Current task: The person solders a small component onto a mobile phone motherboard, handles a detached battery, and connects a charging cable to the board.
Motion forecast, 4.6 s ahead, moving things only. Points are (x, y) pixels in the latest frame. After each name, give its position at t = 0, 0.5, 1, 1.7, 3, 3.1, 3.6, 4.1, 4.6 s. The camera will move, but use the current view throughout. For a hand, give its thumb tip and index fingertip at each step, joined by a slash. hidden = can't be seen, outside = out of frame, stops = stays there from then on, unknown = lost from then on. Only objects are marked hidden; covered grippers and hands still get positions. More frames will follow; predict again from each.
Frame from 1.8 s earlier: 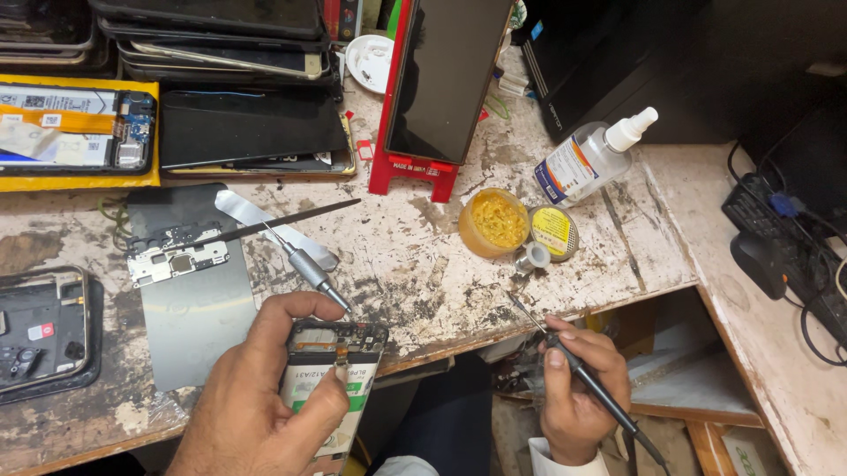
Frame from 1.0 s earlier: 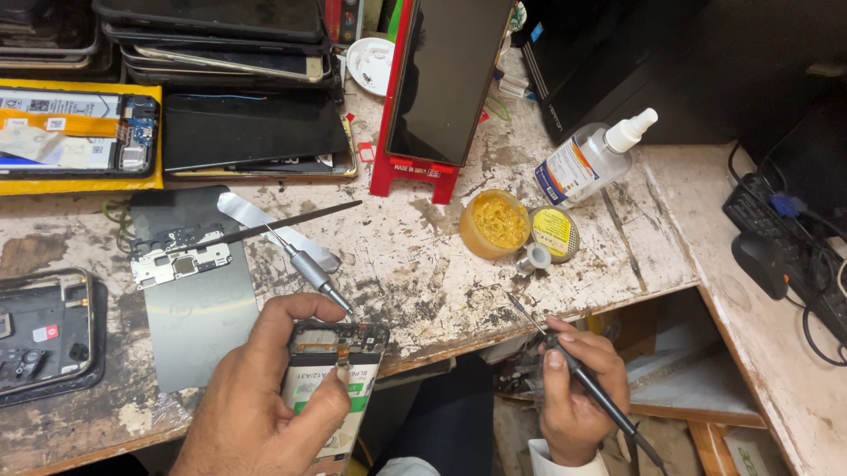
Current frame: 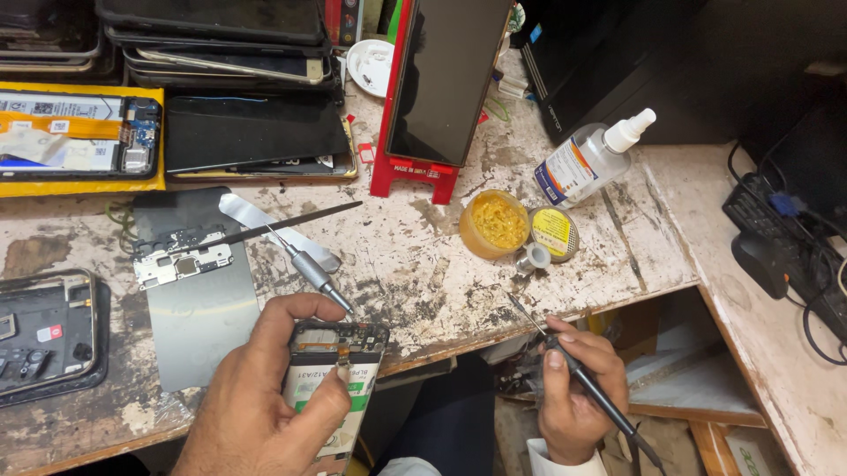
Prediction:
opened phone with green and white battery: (327, 403) (326, 403) (326, 403) (327, 403) (325, 404) (337, 411) (384, 356) (309, 371) (315, 370)
black soldering iron: (585, 377) (586, 378) (584, 377) (592, 376) (585, 377) (593, 377) (592, 321) (592, 262) (582, 241)
left hand: (339, 377)/(333, 316) (336, 379)/(330, 316) (340, 377)/(332, 316) (343, 376)/(334, 315) (339, 376)/(333, 315) (349, 380)/(338, 323) (379, 347)/(375, 329) (307, 358)/(302, 307) (313, 354)/(310, 300)
right hand: (554, 351)/(569, 343) (555, 352)/(571, 344) (552, 351)/(565, 344) (565, 348)/(579, 342) (556, 345)/(571, 341) (566, 353)/(582, 349) (588, 322)/(592, 318) (578, 241)/(579, 244) (550, 224)/(552, 225)

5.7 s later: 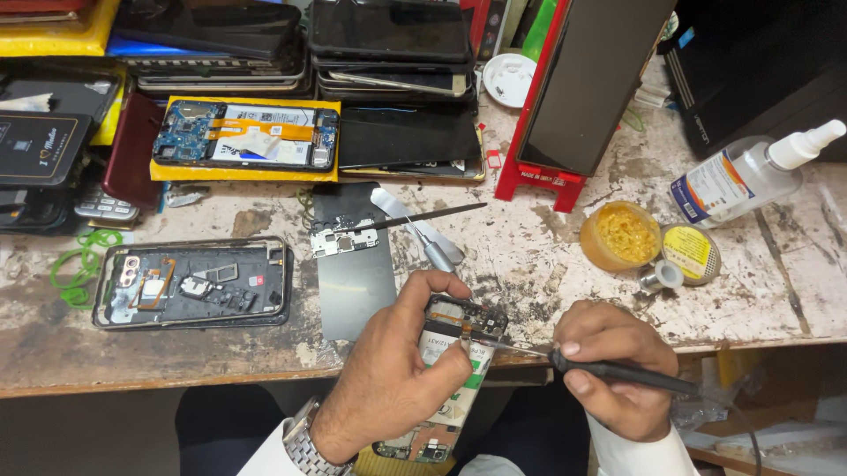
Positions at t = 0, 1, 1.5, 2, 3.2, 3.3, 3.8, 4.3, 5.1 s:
opened phone with green and white battery: (442, 379) (442, 383) hidden hidden (483, 380) stops
black soldering iron: (596, 369) (591, 373) (464, 358) (478, 324) (641, 364) (640, 363) stops
left hand: (462, 353)/(457, 294) (464, 355)/(460, 296) (360, 352)/(349, 309) unknown
right hand: (568, 376)/(576, 354) (562, 378)/(571, 358) (561, 352)/(571, 333) (527, 324)/(539, 306) (612, 365)/(614, 343) (612, 364)/(615, 342) (611, 363)/(611, 341) stops

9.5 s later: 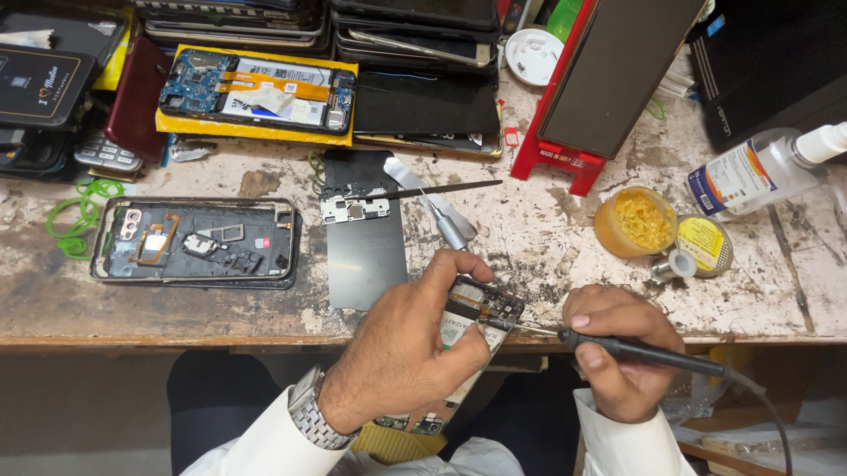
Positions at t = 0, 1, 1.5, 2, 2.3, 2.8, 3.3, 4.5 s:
opened phone with green and white battery: (450, 357) (450, 357) (451, 356) (450, 356) (448, 356) (448, 356) (445, 369) (348, 472)
black soldering iron: (613, 348) (613, 347) (615, 347) (614, 346) (613, 347) (617, 348) (676, 339) (713, 309)
left hand: (474, 332)/(478, 276) (474, 332)/(479, 276) (472, 332)/(478, 276) (473, 332)/(478, 276) (472, 332)/(477, 274) (471, 333)/(476, 275) (460, 344)/(466, 280) (350, 443)/(368, 377)
right hand: (582, 346)/(585, 324) (584, 345)/(587, 326) (583, 346)/(588, 324) (585, 345)/(588, 324) (584, 346)/(588, 324) (586, 347)/(588, 325) (676, 350)/(660, 325) (730, 320)/(708, 313)

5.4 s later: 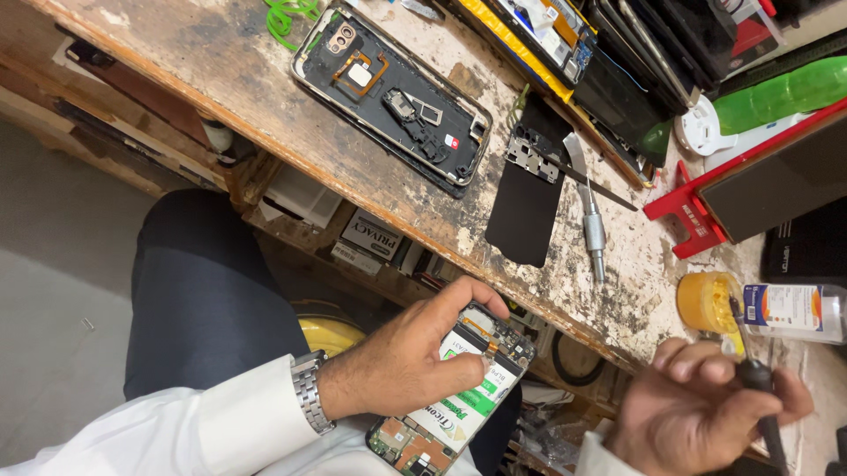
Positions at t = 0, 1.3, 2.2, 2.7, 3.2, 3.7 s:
opened phone with green and white battery: (450, 394) (488, 416) (516, 396) (533, 402) (536, 393) (524, 399)
black soldering iron: (758, 390) (609, 407) (624, 397) (642, 431) (643, 441) (642, 416)
left hand: (474, 366)/(496, 314) (539, 381)/(542, 351) (528, 385)/(528, 367) (545, 405)/(542, 380) (548, 396)/(548, 363) (549, 392)/(542, 372)
right hand: (766, 411)/(749, 392) (536, 383)/(609, 404) (544, 393)/(630, 388) (543, 404)/(646, 441) (553, 402)/(643, 447) (550, 396)/(643, 416)

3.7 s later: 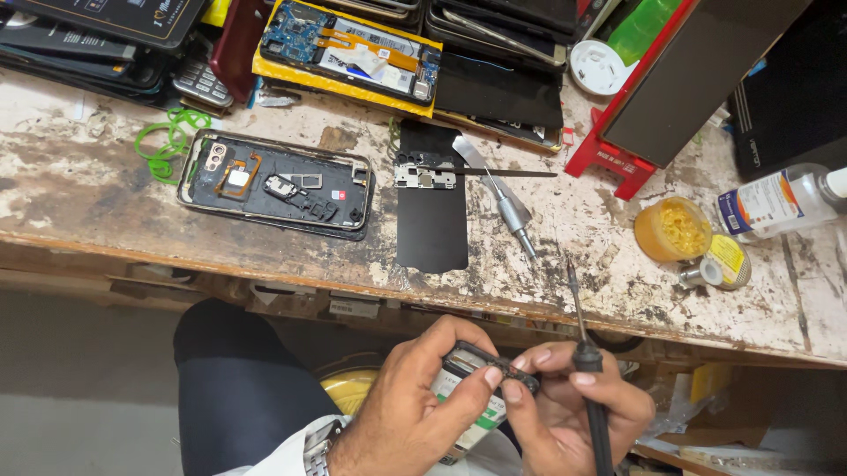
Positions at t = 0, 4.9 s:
opened phone with green and white battery: (474, 393) (593, 365)
left hand: (488, 379)/(485, 362) (592, 361)/(600, 348)
right hand: (508, 381)/(587, 374) outside

